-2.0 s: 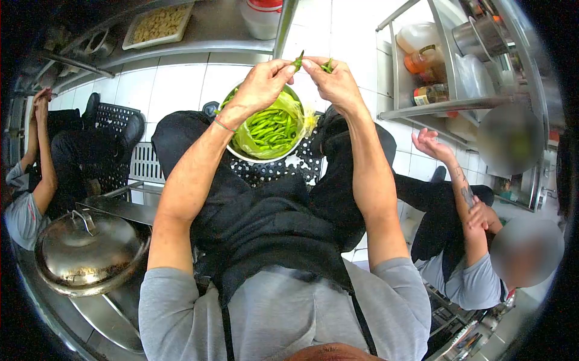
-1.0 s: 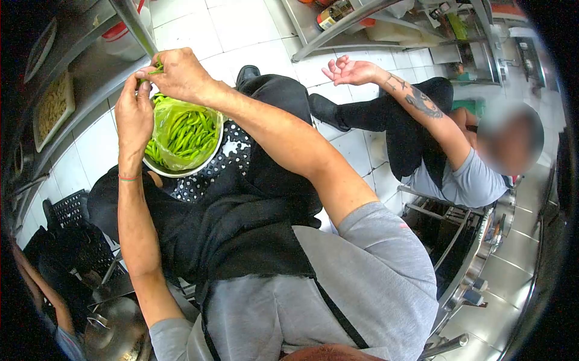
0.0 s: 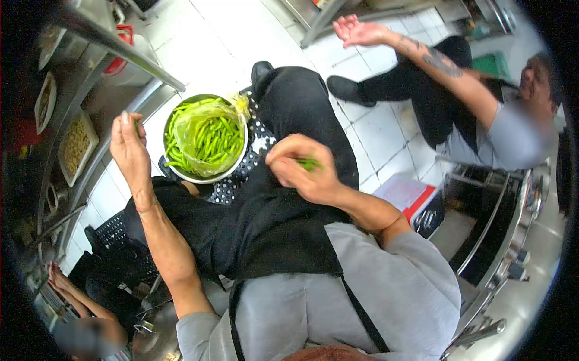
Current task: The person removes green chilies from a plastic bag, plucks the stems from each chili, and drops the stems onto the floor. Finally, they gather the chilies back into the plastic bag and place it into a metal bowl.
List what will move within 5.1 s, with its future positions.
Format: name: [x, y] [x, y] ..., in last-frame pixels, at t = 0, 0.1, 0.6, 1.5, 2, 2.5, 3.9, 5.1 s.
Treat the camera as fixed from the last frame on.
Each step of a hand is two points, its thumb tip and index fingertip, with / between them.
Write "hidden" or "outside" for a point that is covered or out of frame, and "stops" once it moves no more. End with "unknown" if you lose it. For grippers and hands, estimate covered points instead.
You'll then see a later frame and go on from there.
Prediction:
bunch of green chili stems: [308, 164] [373, 209] [369, 239] [419, 199] hidden hidden [211, 56] hidden
green chili: [137, 128] [150, 113] hidden hidden hidden hidden hidden hidden
left hand: [125, 113]/[141, 117] [141, 97]/[154, 103] [140, 100]/[151, 104] [136, 115]/[144, 117] [161, 129]/[158, 138] unknown
right hand: [271, 162]/[271, 161] [323, 207]/[328, 198] [344, 249]/[339, 261] [400, 234]/[388, 249] [171, 101]/[170, 100] unknown

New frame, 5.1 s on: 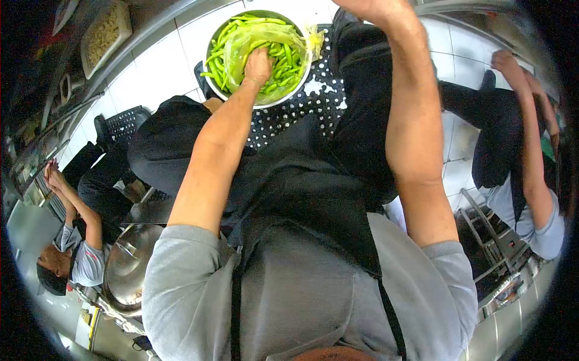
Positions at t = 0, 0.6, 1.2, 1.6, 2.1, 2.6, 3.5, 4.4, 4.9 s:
bunch of green chili stems: hidden hidden [245, 26] [232, 20] outside [230, 8] outside [398, 139] hidden
few long green chilies: hidden hidden [217, 21] [175, 18] [183, 25] [168, 45] [123, 67] [113, 48] [117, 39]
left hand: [267, 59]/[267, 54] [245, 62]/[236, 60] [188, 29]/[182, 30] [174, 30]/[188, 23] [183, 31]/[203, 32] [152, 29]/[172, 48] [106, 58]/[124, 54] [98, 42]/[114, 35] [103, 32]/[120, 25]
right hand: outside outside [222, 48]/[238, 30] [197, 39]/[215, 26] [186, 16]/[204, 24] outside/[216, 5] outside [405, 131]/[400, 130] unknown

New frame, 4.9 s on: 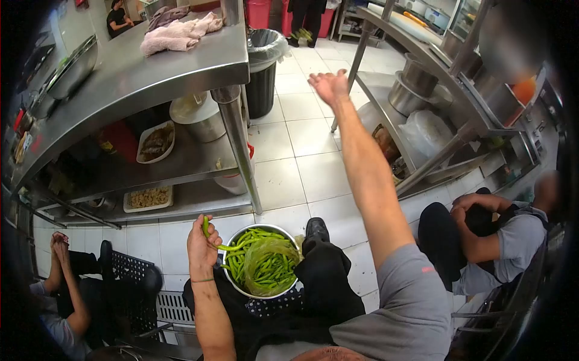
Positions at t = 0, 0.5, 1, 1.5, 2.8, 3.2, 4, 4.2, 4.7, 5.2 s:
few long green chilies: [206, 227] [230, 217] [235, 212] [232, 211] [239, 216] [237, 216] [224, 216] [225, 216] [226, 216] [233, 200]
left hand: [200, 216]/[209, 218] [224, 196]/[232, 201] [242, 209]/[233, 215] [238, 209]/[230, 214] [236, 216]/[235, 216] [237, 218]/[234, 218] [228, 205]/[222, 212] [229, 205]/[222, 212] [230, 205]/[223, 212] [241, 203]/[231, 198]
right hand: [345, 72]/[324, 77] [256, 194]/[252, 206] [249, 217]/[253, 219] [253, 219]/[258, 221] [257, 233]/[265, 230] [256, 233]/[262, 230] [247, 237]/[248, 230] [245, 235]/[249, 233] [247, 236]/[250, 233] [243, 229]/[247, 228]

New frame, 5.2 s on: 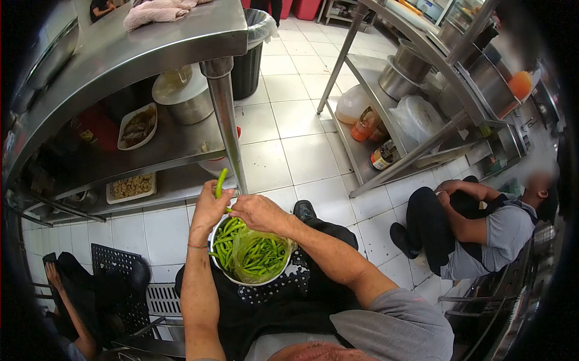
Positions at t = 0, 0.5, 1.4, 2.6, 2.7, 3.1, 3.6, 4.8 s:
few long green chilies: [221, 185] [201, 180] hidden hidden hidden hidden hidden hidden
left hand: [229, 188]/[218, 183] [198, 186]/[199, 177] [218, 237]/[212, 231] [231, 247]/[220, 246] [231, 249]/[219, 246] [229, 230]/[228, 230] [267, 256]/[265, 256] [240, 202]/[249, 198]
right hand: [233, 216]/[237, 214] [259, 214]/[262, 212] [272, 204]/[275, 201] [268, 203]/[268, 197] [269, 201]/[270, 196] [273, 196]/[273, 190] [273, 202]/[274, 198] [263, 192]/[260, 191]

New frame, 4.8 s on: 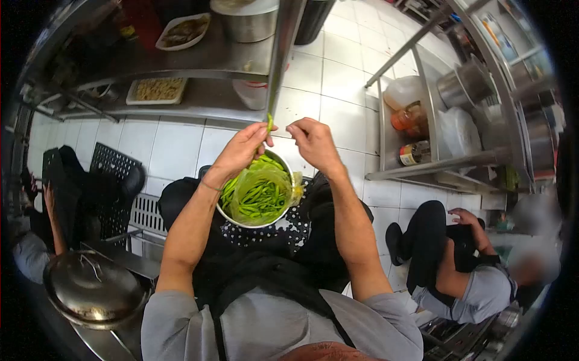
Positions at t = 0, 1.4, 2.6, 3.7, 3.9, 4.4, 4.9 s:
yellow plastic bag of green chilies: [262, 196] [262, 196] [262, 196] [258, 192] [256, 192] [211, 184] [185, 157]
small handful of green chilies: [270, 125] [257, 153] hidden hidden hidden hidden hidden
left hand: [265, 131]/[276, 131] [254, 131]/[253, 133] [250, 180]/[246, 172] [227, 188]/[229, 188] [240, 179]/[231, 173] [229, 161]/[225, 154] [186, 133]/[186, 130]
right hand: [292, 130]/[289, 128] [270, 151]/[272, 151] [293, 144]/[292, 142] [287, 183]/[287, 185] [281, 180]/[280, 183] [221, 163]/[225, 159] [248, 153]/[249, 151]

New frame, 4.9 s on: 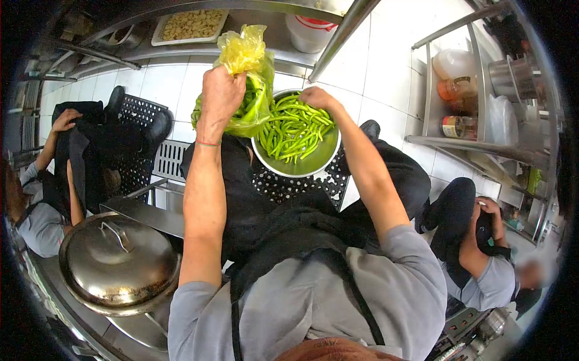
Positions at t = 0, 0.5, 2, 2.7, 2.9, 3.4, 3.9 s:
yellow plastic bag of green chilies: [242, 95] [251, 84] [258, 85] [249, 90] [251, 88] [271, 103] [292, 136]
round metal bowl: [296, 134] [296, 134] [296, 134] [296, 134] [310, 143] [295, 139] [299, 144]
left hand: [245, 67]/[244, 63] [246, 58]/[247, 54] [253, 61]/[251, 58] [249, 61]/[247, 59] [250, 61]/[249, 59] [271, 80]/[269, 76] [291, 108]/[286, 106]
right hand: [299, 97]/[299, 95] [302, 145]/[302, 137] [310, 147]/[309, 130] [325, 150]/[324, 145] [351, 142]/[358, 142] [333, 140]/[338, 139] [375, 91]/[380, 81]

